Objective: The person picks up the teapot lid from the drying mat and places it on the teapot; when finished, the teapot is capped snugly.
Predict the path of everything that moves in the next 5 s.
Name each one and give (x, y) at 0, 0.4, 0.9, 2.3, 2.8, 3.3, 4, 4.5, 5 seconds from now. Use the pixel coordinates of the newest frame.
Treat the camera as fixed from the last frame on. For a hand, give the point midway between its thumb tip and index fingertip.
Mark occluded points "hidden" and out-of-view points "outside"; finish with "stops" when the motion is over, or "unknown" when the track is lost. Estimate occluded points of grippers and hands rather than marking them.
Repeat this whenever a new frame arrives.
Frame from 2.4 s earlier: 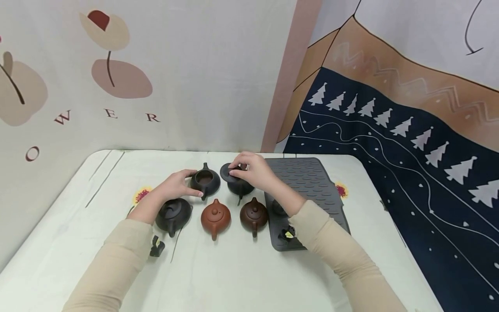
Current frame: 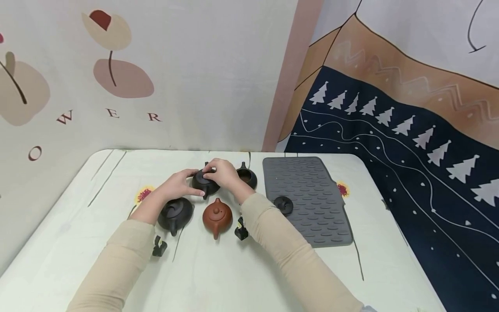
black teapot lid: (283, 205) (283, 205) (283, 205) (283, 205) (283, 205) (284, 205) (283, 205) (286, 204) (289, 196)
right hand: (196, 174) (200, 171) (212, 170) (272, 194) (277, 200) (277, 203) (277, 203) (279, 203) (281, 195)

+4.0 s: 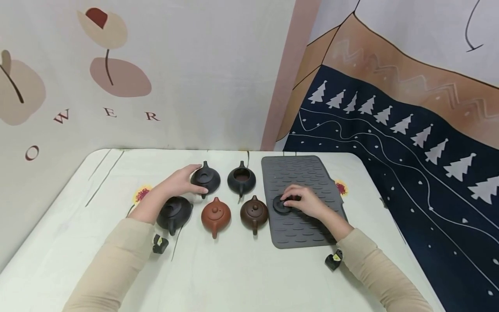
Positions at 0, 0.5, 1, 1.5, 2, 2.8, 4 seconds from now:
black teapot lid: (282, 204) (285, 203) (288, 195) (285, 184) (275, 175) (256, 171) (242, 173)
left hand: (197, 177) (213, 177) (223, 176) (229, 179) stops
right hand: (276, 202) (278, 202) (280, 194) (278, 184) (268, 174) (249, 169) (234, 170)

